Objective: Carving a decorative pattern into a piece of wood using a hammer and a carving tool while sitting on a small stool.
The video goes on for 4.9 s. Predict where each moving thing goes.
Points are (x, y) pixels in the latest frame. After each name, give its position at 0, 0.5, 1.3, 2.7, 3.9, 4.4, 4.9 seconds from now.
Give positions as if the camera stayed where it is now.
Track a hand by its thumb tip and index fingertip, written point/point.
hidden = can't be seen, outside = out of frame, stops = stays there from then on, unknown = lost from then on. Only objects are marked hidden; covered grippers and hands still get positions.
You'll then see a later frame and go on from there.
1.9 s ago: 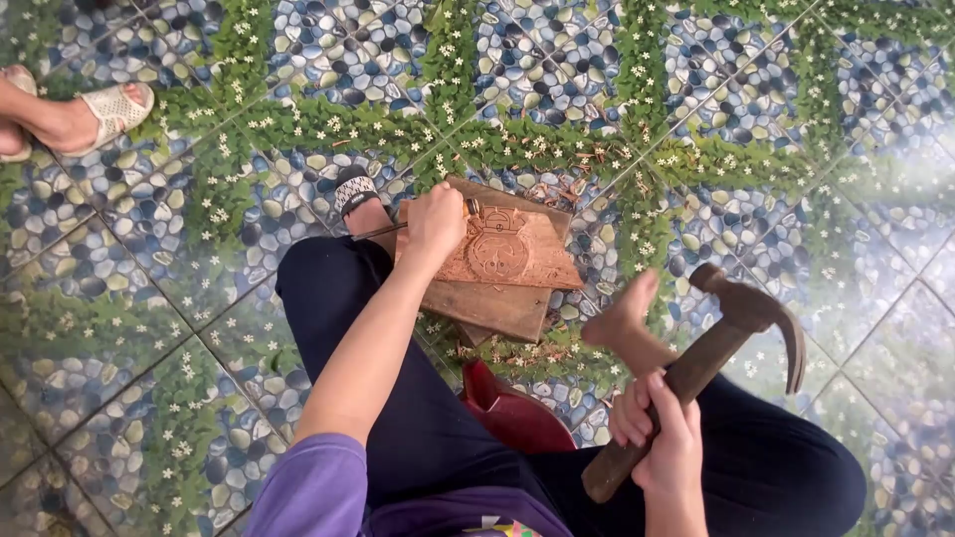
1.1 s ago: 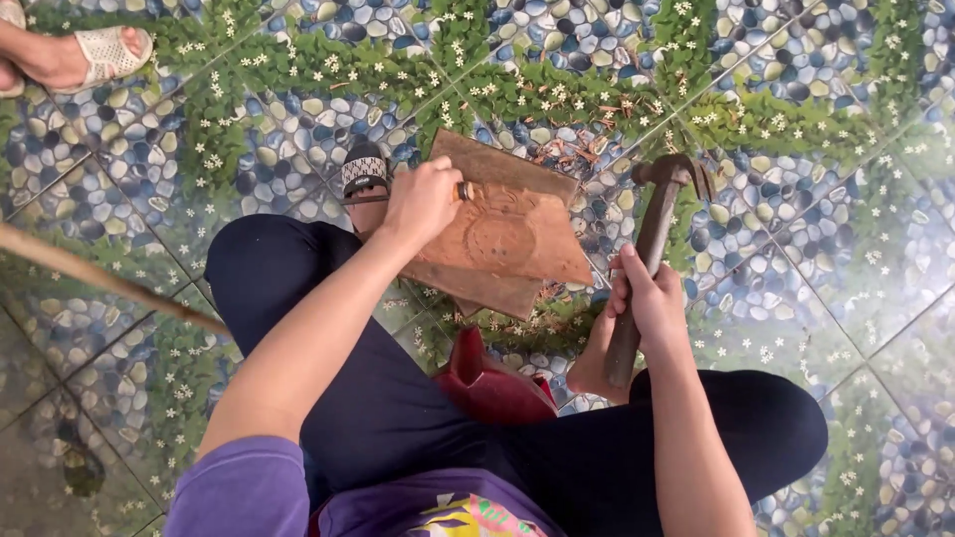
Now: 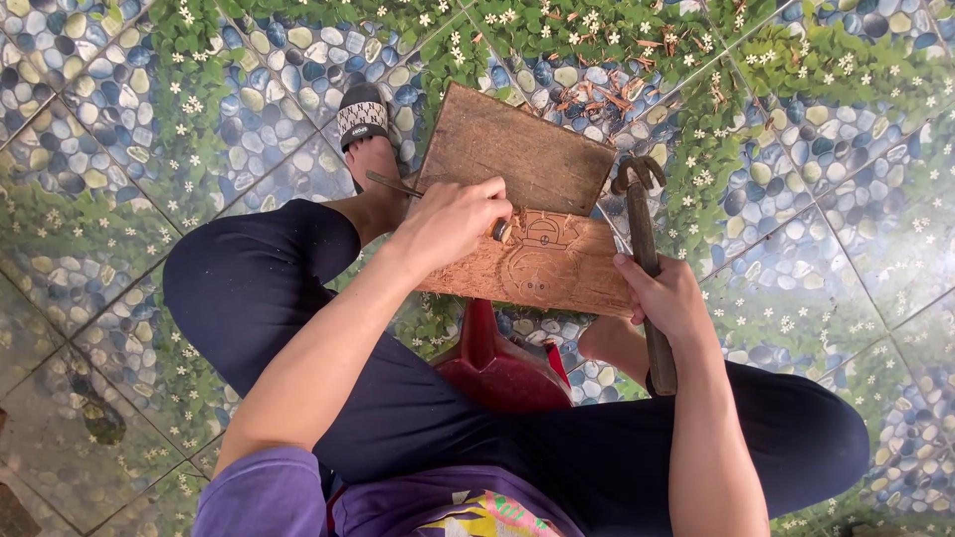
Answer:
claw hammer with wooden handle: (645, 257) (648, 251) (641, 257) (667, 257) (660, 252) (650, 251) (649, 254)
carving chisel with orange handle: (452, 212) (453, 208) (462, 205) (450, 201) (469, 184) (568, 283) (553, 244)
carved reddish wooden board: (519, 260) (521, 250) (509, 244) (513, 243) (512, 243) (508, 235) (503, 237)
left hand: (471, 228)/(500, 226) (464, 224)/(492, 223) (486, 220)/(484, 206) (487, 204)/(480, 200) (524, 166)/(481, 200) (638, 363)/(605, 321) (620, 265)/(588, 259)
right hand: (616, 261)/(630, 297) (616, 243)/(628, 290) (613, 243)/(605, 281) (639, 267)/(632, 245) (632, 262)/(622, 248) (623, 257)/(618, 270) (626, 253)/(615, 281)

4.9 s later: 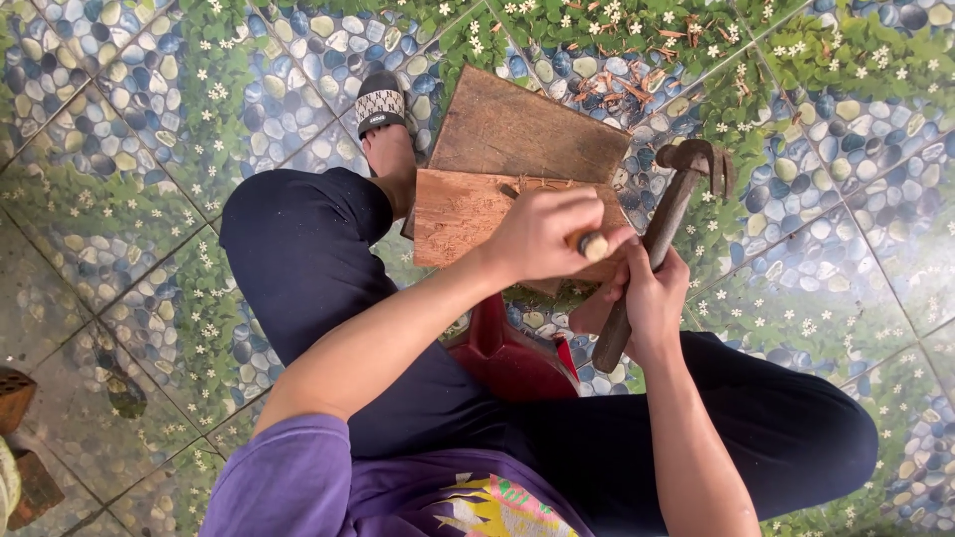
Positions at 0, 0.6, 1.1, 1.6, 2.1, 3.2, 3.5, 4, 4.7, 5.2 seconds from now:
claw hammer with wooden handle: (657, 239) (634, 326) (564, 328) (579, 315) (576, 310) (628, 376) (644, 393) (624, 381) (680, 371) (666, 366)
carving chisel with orange handle: (558, 224) (408, 265) (414, 243) (489, 236) (441, 197) (524, 220) (541, 231) (556, 226) (560, 217) (570, 207)
left hand: (624, 245)/(593, 239) (429, 244)/(433, 251) (439, 211)/(443, 242) (540, 208)/(506, 247) (470, 149)/(469, 210) (558, 184)/(547, 229) (579, 196)/(577, 227) (609, 213)/(590, 228) (607, 206)/(591, 220) (609, 196)/(612, 194)
right hand: (633, 237)/(621, 266) (601, 323)/(592, 378) (545, 335)/(549, 350) (560, 324)/(558, 341) (554, 316)/(554, 331) (572, 394)/(568, 409) (582, 416)/(583, 430) (579, 382)/(581, 416) (607, 387)/(610, 393) (619, 383)/(614, 432)

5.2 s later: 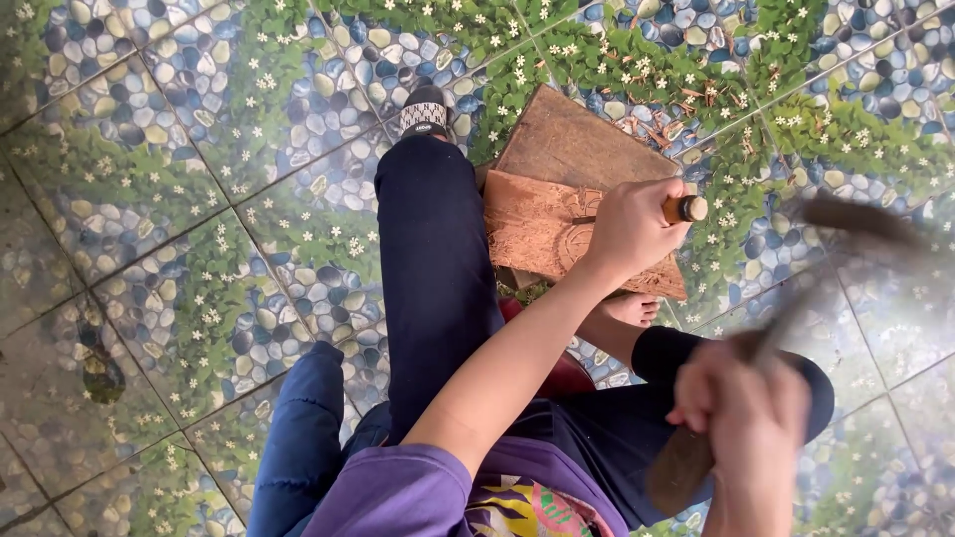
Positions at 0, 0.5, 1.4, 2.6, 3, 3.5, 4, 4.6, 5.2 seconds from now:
claw hammer with wooden handle: (764, 343) (902, 361) (854, 401) outside (944, 535) (936, 451) (907, 390) (794, 331) (769, 349)
carving chisel with orange handle: (648, 213) (649, 212) (647, 218) (649, 214) (652, 215) (652, 211) (653, 211) (642, 223) (607, 201)
left hand: (686, 206)/(690, 204) (695, 201)/(667, 220) (689, 210)/(662, 228) (700, 204)/(661, 225) (699, 205)/(659, 227) (702, 200)/(665, 223) (706, 210)/(656, 223) (688, 212)/(661, 226) (653, 183)/(625, 213)
right hand: (713, 361)/(711, 402) (812, 372)/(816, 390) (796, 405)/(782, 417) (921, 525)/(868, 531) (901, 518)/(853, 527) (884, 444)/(840, 458) (845, 389)/(822, 404) (728, 344)/(710, 362) (711, 361)/(690, 381)

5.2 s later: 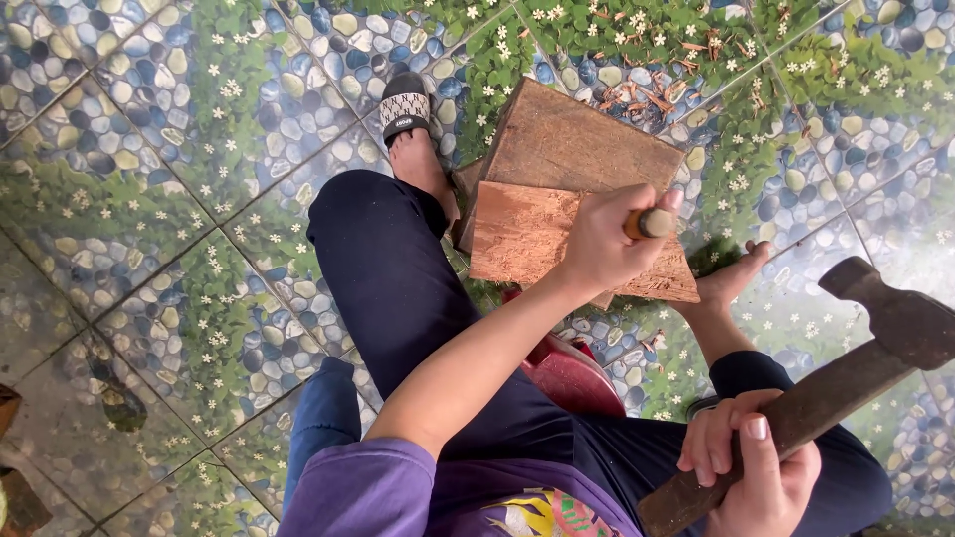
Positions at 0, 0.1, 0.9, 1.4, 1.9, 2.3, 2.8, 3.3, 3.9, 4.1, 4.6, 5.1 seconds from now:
claw hammer with wooden handle: (818, 400) (822, 409) (864, 451) (856, 448) (832, 431) (831, 428) (812, 414) (749, 358) (827, 345) (783, 333) (767, 343) (779, 344)
carving chisel with orange handle: (622, 227) (609, 226) (646, 268) (565, 184) (547, 187) (542, 184) (589, 186) (629, 220) (629, 215) (632, 213) stops
left hand: (674, 208)/(643, 238) (664, 206)/(631, 237) (694, 264)/(652, 280) (604, 145)/(588, 199) (591, 145)/(567, 197) (572, 142)/(555, 191) (630, 163)/(616, 183) (684, 203)/(654, 221) (682, 199)/(659, 214) (683, 199)/(660, 214) (680, 191)/(670, 197) (685, 197)/(659, 216)
right hand: (753, 414)/(729, 429) (760, 427)/(733, 435) (798, 456)/(770, 461) (802, 452)/(771, 460) (781, 434)/(754, 445) (783, 432)/(754, 442) (760, 426)/(738, 434) (703, 372)/(712, 421) (770, 366)/(785, 437) (725, 349)/(713, 374) (723, 356)/(726, 402) (731, 375)/(704, 359)

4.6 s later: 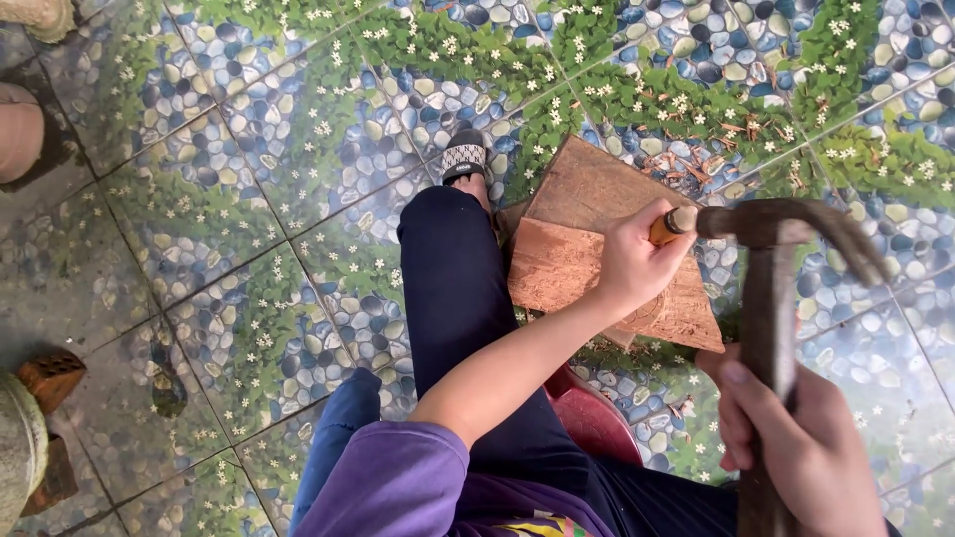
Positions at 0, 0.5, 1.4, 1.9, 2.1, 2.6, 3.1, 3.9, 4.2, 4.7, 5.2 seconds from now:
claw hammer with wooden handle: (767, 358) (772, 352) (763, 374) (788, 370) (749, 366) (801, 374) (800, 330) (728, 334) (744, 328) (716, 349) (774, 329)
left hand: (695, 224)/(687, 232) (699, 230)/(676, 246) (697, 233)/(684, 243) (700, 231)/(681, 248) (696, 231)/(674, 247) (692, 230)/(679, 248) (699, 241)/(655, 245) (696, 237)/(668, 256) (686, 226)/(654, 248) (697, 227)/(654, 241) (675, 253)/(643, 247)
right hand: (725, 367)/(728, 413) (727, 376)/(706, 366) (714, 390)/(702, 395) (723, 391)/(717, 413) (703, 375)/(692, 388) (745, 390)/(746, 436) (744, 360)/(740, 373) (691, 336)/(693, 397) (699, 337)/(695, 395) (684, 365)/(685, 381) (730, 334)/(727, 350)

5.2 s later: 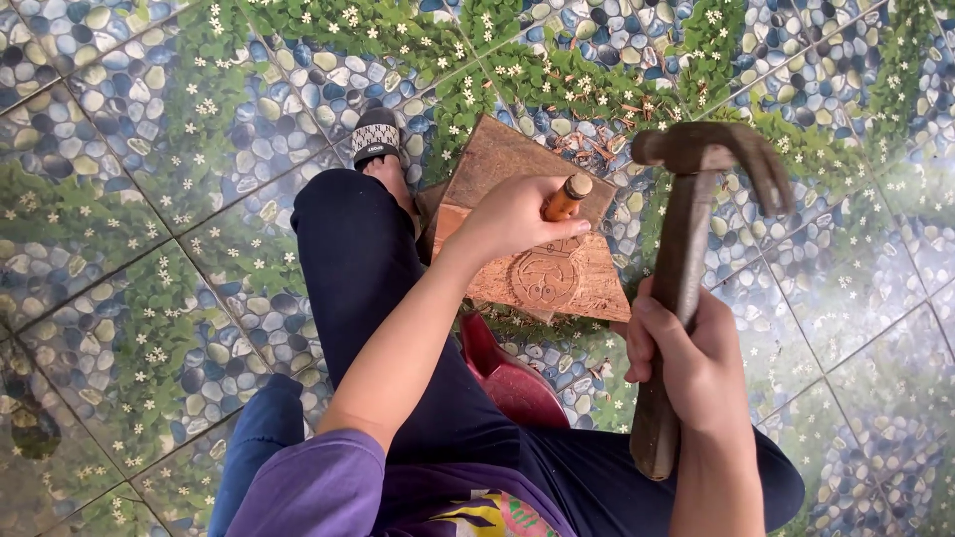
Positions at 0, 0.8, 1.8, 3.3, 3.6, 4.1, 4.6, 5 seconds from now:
claw hammer with wooden handle: (675, 291) (634, 312) (633, 230) (627, 212) stops
carving chisel with orange handle: (552, 212) (558, 208) (565, 160) (515, 164) (520, 167) (519, 184) (511, 183) (515, 199)
carved reddish wooden board: (527, 261) (527, 261) (528, 238) (531, 240) (531, 241) (531, 241) (531, 241) (538, 237)
left hand: (587, 227)/(558, 223) (603, 205)/(578, 227) (604, 149)/(572, 179) (552, 132)/(536, 174) (555, 136)/(539, 178) (559, 154)/(538, 196) (547, 151)/(529, 195) (551, 168)/(532, 213)
right hand: (639, 299)/(637, 314) (606, 325)/(603, 338) (600, 222)/(599, 237) (604, 215)/(589, 226) (604, 214)/(590, 224) (604, 218)/(590, 226) (604, 218)/(591, 225) (609, 211)/(586, 237)

